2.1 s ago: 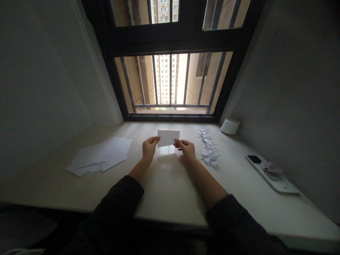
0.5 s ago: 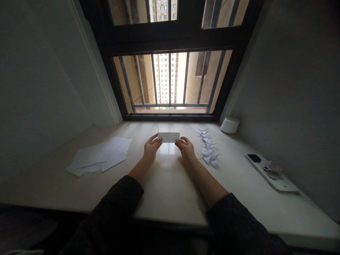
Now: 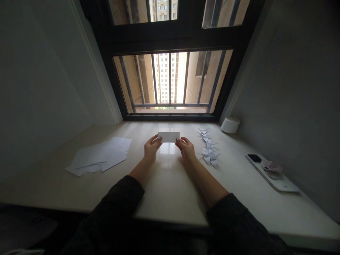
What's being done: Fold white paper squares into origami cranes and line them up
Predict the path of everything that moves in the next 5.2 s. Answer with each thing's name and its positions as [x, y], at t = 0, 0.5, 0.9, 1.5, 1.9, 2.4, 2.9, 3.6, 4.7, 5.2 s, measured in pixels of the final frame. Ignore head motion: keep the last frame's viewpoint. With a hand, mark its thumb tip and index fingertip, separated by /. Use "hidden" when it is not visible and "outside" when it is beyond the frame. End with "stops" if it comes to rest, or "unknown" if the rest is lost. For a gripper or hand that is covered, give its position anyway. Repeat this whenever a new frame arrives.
left hand: [162, 138]/[159, 135] [161, 138]/[159, 135] [162, 138]/[160, 135] [162, 138]/[160, 135] [167, 142]/[165, 142] [167, 142]/[166, 143] [166, 141]/[165, 141] [167, 141]/[166, 141] [163, 139]/[161, 140] [165, 139]/[163, 138]
right hand: [177, 139]/[182, 139] [177, 139]/[182, 139] [177, 139]/[182, 139] [178, 139]/[183, 139] [179, 139]/[185, 140] [180, 138]/[185, 138] [178, 138]/[180, 136] [172, 142]/[172, 144] [180, 137]/[176, 140] [170, 143]/[171, 146]

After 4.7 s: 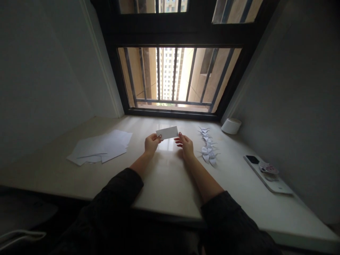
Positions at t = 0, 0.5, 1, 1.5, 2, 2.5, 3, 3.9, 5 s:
left hand: [163, 135]/[162, 136] [165, 135]/[164, 134] [164, 134]/[164, 137] [161, 133]/[162, 137] [164, 135]/[165, 139] [158, 134]/[160, 137] [167, 137]/[166, 137] [160, 134]/[158, 128] [163, 134]/[160, 133]
right hand: [180, 134]/[177, 137] [171, 140]/[171, 143] [168, 141]/[169, 144] [172, 137]/[171, 141] [179, 135]/[176, 139] [180, 133]/[174, 134] [167, 143]/[168, 136] [174, 140]/[173, 137] [177, 135]/[178, 137]

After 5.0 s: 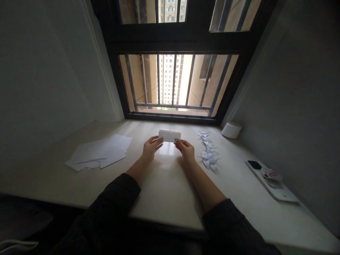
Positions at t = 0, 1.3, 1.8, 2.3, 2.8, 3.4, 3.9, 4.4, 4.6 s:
left hand: [163, 139]/[160, 137] [164, 140]/[163, 139] [165, 140]/[163, 139] [168, 143]/[166, 145] [166, 141]/[162, 144] [168, 142]/[165, 145] [166, 140]/[163, 143] [157, 135]/[157, 140] [161, 137]/[162, 139]
right hand: [177, 140]/[178, 141] [179, 139]/[179, 140] [180, 139]/[180, 140] [183, 138]/[182, 140] [175, 139]/[174, 142] [170, 143]/[170, 146] [179, 139]/[179, 141] [171, 144]/[170, 147] [168, 145]/[168, 149]

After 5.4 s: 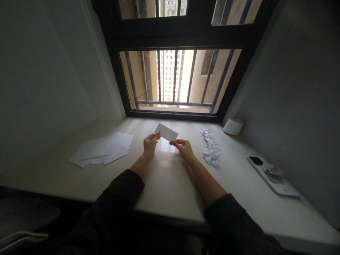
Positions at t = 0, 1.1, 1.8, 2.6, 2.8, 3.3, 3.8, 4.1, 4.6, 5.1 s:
small white paper square: [167, 132] [168, 130] [171, 135] [172, 141] [170, 138] [174, 140] [171, 138] [169, 138] [170, 138] [171, 137]
left hand: [160, 132]/[161, 136] [159, 132]/[161, 136] [164, 137]/[165, 142] [167, 137]/[169, 141] [165, 134]/[165, 138] [169, 140]/[170, 141] [168, 140]/[169, 139] [167, 137]/[167, 138] [168, 140]/[168, 139] [168, 139]/[164, 129]
right hand: [171, 141]/[171, 144] [179, 137]/[180, 131] [182, 136]/[182, 137] [182, 134]/[182, 135] [176, 137]/[178, 134] [181, 135]/[182, 133] [178, 136]/[180, 134] [172, 140]/[173, 137] [175, 138]/[175, 135] [175, 138]/[176, 136]

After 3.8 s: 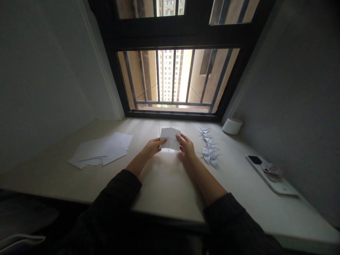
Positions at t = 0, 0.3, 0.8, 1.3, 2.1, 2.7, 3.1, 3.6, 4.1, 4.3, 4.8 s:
left hand: [167, 140]/[167, 139] [165, 137]/[166, 138] [166, 140]/[167, 139] [166, 139]/[163, 129] [167, 141]/[166, 132] [165, 140]/[162, 132] [166, 141]/[164, 134] [168, 141]/[171, 143] [168, 141]/[169, 141] [165, 138]/[166, 139] [165, 138]/[166, 137]
right hand: [177, 136]/[178, 134] [171, 140]/[172, 137] [174, 138]/[174, 135] [174, 138]/[175, 136] [173, 139]/[174, 136] [170, 142]/[171, 138] [168, 143]/[169, 140] [169, 142]/[172, 140] [167, 145]/[169, 144] [168, 143]/[173, 139] [167, 144]/[169, 135]

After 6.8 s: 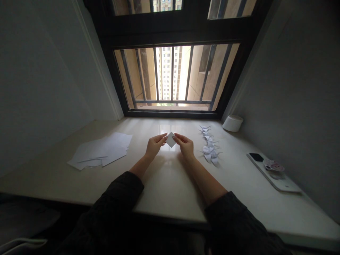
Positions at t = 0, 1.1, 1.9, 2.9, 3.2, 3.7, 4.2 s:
left hand: [168, 138]/[167, 134] [168, 139]/[168, 135] [167, 139]/[168, 135] [166, 139]/[166, 134] [172, 145]/[171, 144] [172, 146]/[171, 148] [169, 141]/[168, 145]
right hand: [174, 137]/[175, 134] [170, 139]/[172, 134] [170, 140]/[170, 138] [173, 138]/[173, 134] [180, 135]/[181, 132] [177, 137]/[178, 130] [169, 142]/[171, 144]

